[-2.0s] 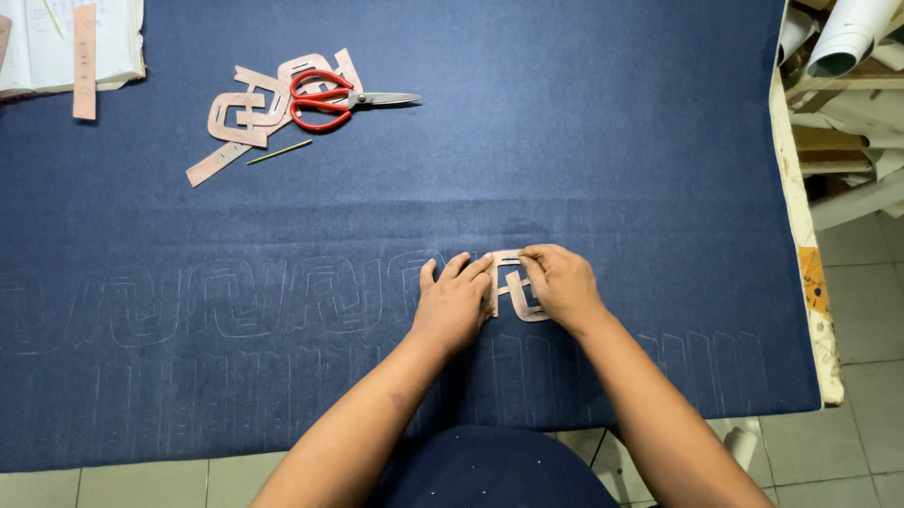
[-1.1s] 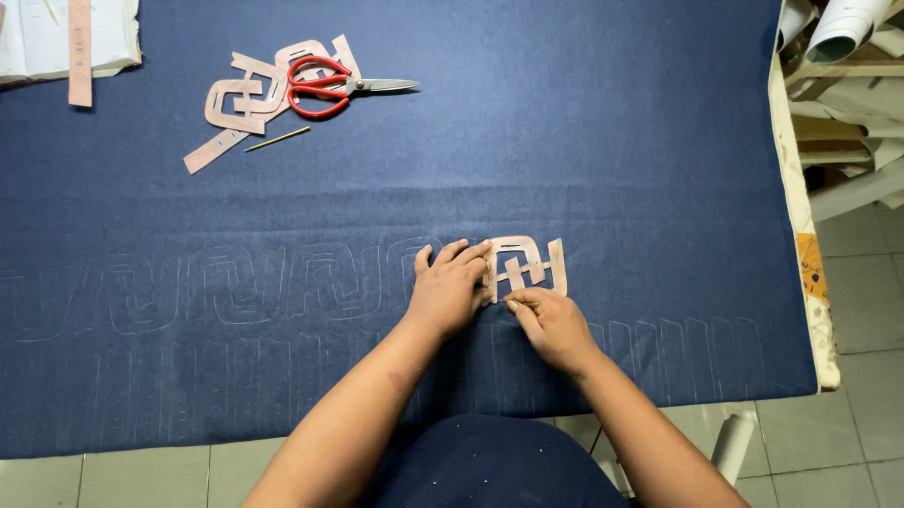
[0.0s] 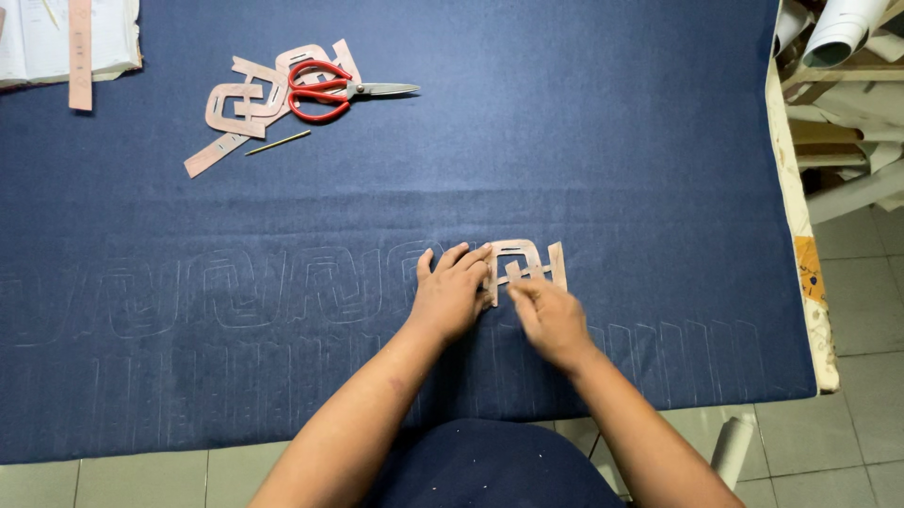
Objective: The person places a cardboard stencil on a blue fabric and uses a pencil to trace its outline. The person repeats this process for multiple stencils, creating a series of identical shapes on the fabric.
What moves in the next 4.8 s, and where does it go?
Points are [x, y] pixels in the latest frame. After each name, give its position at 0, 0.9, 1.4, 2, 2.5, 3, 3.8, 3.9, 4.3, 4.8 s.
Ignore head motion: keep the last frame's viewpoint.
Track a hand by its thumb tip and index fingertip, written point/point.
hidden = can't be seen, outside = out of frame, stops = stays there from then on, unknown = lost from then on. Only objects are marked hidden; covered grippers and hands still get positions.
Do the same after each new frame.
thin marking pencil: [514, 282] [529, 257] [539, 270] [568, 274] [572, 261] [571, 239] [583, 289] [572, 298] [576, 298] [522, 281]
left hand: [486, 296]/[485, 277] [495, 297]/[512, 274] [524, 300]/[512, 269] [529, 306]/[512, 281] [529, 306]/[513, 280] [528, 306]/[513, 283] [528, 306]/[514, 284] [529, 306]/[513, 284] [506, 290]/[513, 276] [492, 294]/[499, 276]
right hand: [515, 291]/[512, 284] [528, 257]/[526, 254] [544, 271]/[539, 266] [564, 278]/[566, 275] [567, 259]/[565, 255] [566, 239]/[565, 236] [577, 293]/[578, 286] [570, 301]/[570, 296] [570, 302]/[569, 297] [525, 289]/[519, 279]

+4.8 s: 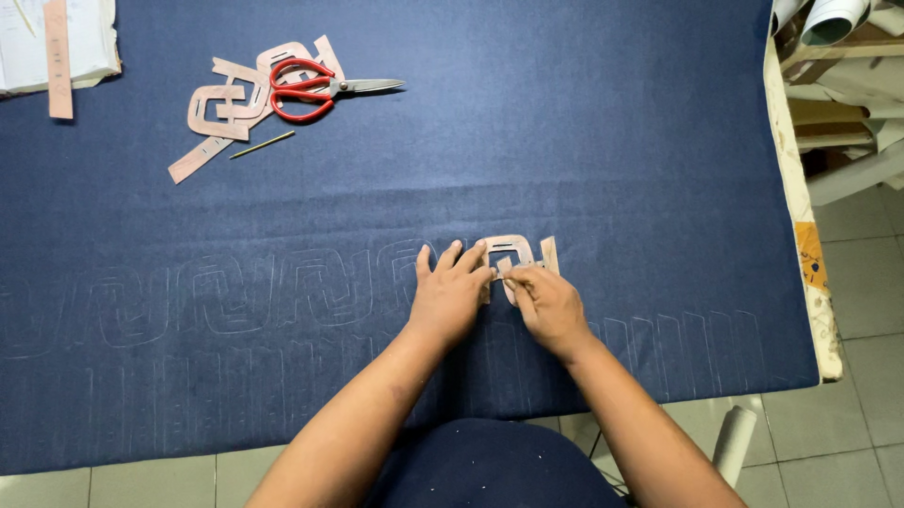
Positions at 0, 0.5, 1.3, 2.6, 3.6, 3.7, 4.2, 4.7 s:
pink cardboard stencil: [520, 271] [520, 271] [518, 271] [519, 272] [527, 281] [529, 281] [552, 298] [608, 272]
thin marking pencil: [511, 278] [578, 290] [560, 274] [688, 311] hidden hidden hidden [678, 275]
left hand: [483, 291]/[489, 273] [487, 290]/[505, 267] [489, 295]/[509, 279] [492, 307]/[493, 271] [490, 312]/[499, 277] [489, 311]/[499, 276] [488, 301]/[468, 257] [482, 298]/[468, 257]
right hand: [515, 286]/[509, 276] [574, 294]/[572, 288] [553, 274]/[549, 268] [696, 316]/[705, 297] [575, 281]/[582, 258] [522, 278]/[530, 242] [570, 269]/[576, 261] [653, 280]/[654, 276]

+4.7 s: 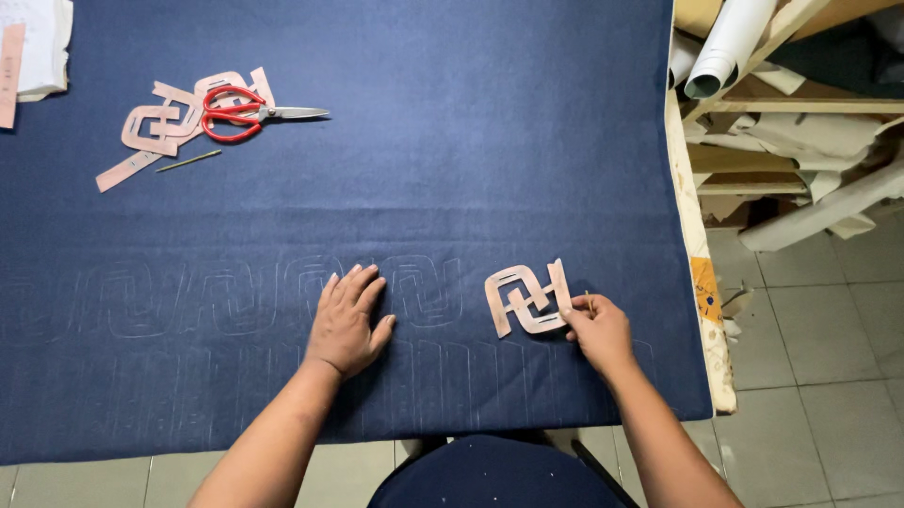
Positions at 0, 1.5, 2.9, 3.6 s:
pink cardboard stencil: [528, 299] [505, 290] stops
thin marking pencil: [589, 303] [554, 276] [557, 278] [494, 269]
left hand: [391, 316]/[382, 276] [470, 324]/[465, 302] [470, 325]/[466, 306] [513, 327]/[505, 297]
right hand: [566, 308]/[569, 304] [545, 295]/[546, 253] [546, 300]/[546, 261] [502, 273]/[496, 267]

